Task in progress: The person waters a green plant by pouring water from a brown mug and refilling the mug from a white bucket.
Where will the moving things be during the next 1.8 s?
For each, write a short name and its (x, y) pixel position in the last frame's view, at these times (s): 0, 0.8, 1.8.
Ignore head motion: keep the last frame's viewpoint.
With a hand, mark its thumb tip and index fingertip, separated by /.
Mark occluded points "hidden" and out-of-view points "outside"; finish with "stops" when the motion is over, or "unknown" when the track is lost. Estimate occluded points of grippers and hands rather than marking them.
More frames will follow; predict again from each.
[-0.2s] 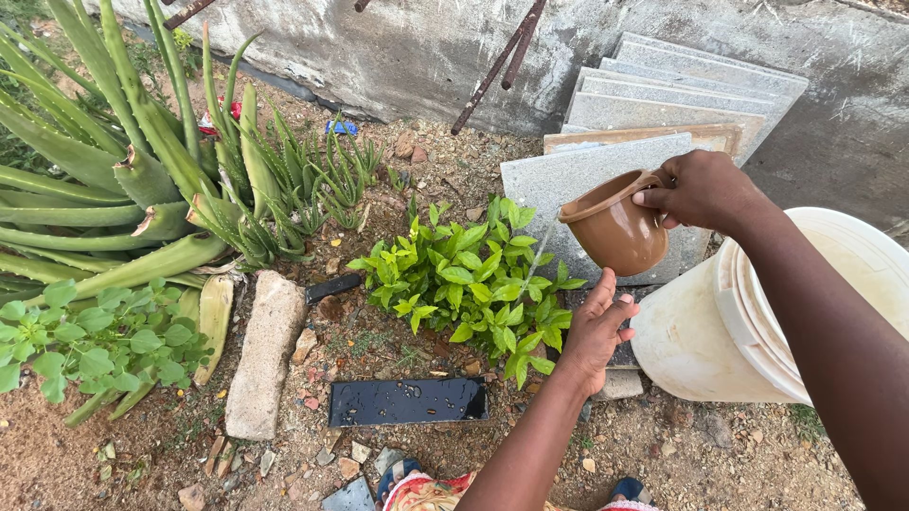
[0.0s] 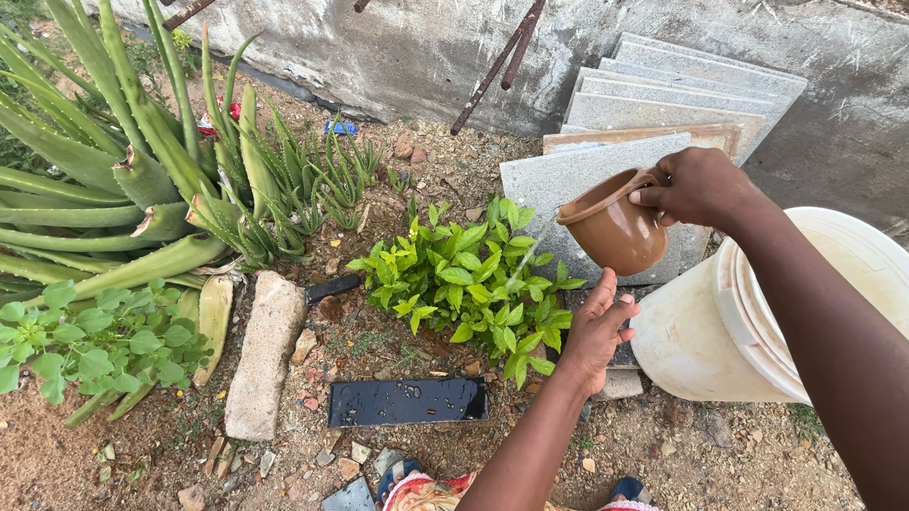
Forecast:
brown ceramic mug: (616, 223) (553, 194) (486, 183)
left hand: (633, 298)/(606, 272) (573, 269)/(553, 245) (511, 256)/(492, 233)
right hand: (635, 198)/(658, 202) (566, 169)/(585, 163) (495, 153)/(526, 155)

